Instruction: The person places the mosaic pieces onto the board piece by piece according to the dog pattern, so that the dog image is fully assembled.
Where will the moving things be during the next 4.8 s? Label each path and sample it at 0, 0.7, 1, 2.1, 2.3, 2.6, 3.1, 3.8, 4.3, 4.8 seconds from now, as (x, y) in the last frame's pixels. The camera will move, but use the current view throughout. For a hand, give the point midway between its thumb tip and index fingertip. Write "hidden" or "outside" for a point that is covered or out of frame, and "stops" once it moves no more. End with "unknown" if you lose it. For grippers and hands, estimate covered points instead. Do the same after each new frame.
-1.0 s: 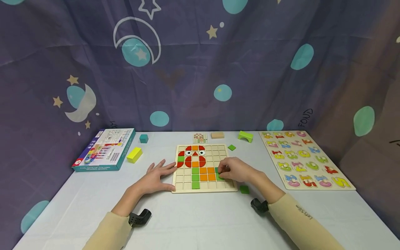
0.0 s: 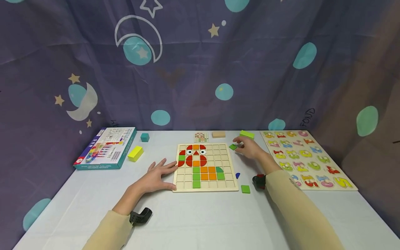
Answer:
green square tile: (233, 147) (237, 150) (235, 156) (222, 183) stops
right hand: (240, 146) (242, 151) (242, 155) (227, 182) (227, 184) (226, 185) (230, 180) (246, 170) (260, 173) (265, 179)

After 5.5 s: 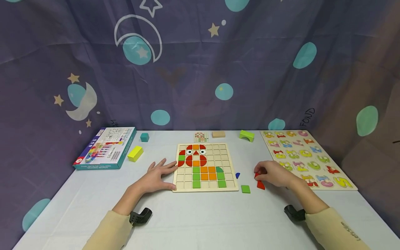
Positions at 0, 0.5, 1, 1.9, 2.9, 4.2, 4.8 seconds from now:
red quarter-circle tile: (258, 174) (253, 170) (232, 161) (211, 150) stops
right hand: (261, 178) (256, 172) (236, 160) (215, 148) (214, 152) (241, 160) (254, 177)

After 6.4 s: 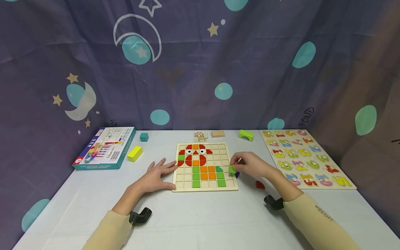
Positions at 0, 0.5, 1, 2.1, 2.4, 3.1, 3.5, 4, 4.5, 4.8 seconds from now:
green square tile: (233, 169) (217, 159) (211, 155) stops
right hand: (238, 168) (222, 157) (217, 153) (216, 156) (225, 154) (248, 167) (258, 180) (262, 187) stops

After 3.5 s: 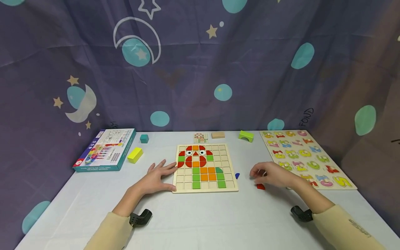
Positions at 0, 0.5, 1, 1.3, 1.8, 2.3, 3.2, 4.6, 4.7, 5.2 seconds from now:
red quarter-circle tile: (261, 186) (259, 185) (259, 183) (259, 184) (261, 182) (263, 183) (242, 173) (212, 162) stops
right hand: (258, 181) (263, 188) (262, 185) (263, 188) (263, 187) (266, 187) (247, 174) (217, 162) stops

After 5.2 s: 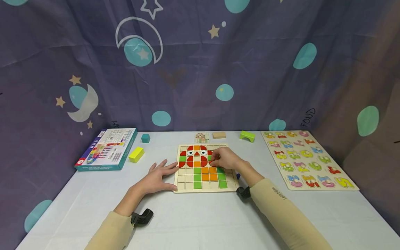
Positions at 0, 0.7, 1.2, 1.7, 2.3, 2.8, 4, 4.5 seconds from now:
right hand: (217, 164) (218, 164) (224, 162) (238, 167) (245, 177) stops

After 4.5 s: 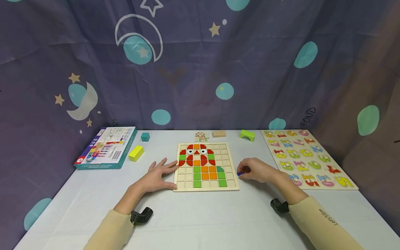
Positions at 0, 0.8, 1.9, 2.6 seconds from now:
small dark blue tile: (240, 174) (232, 170) (227, 170) hidden
right hand: (244, 176) (237, 172) (232, 172) unknown

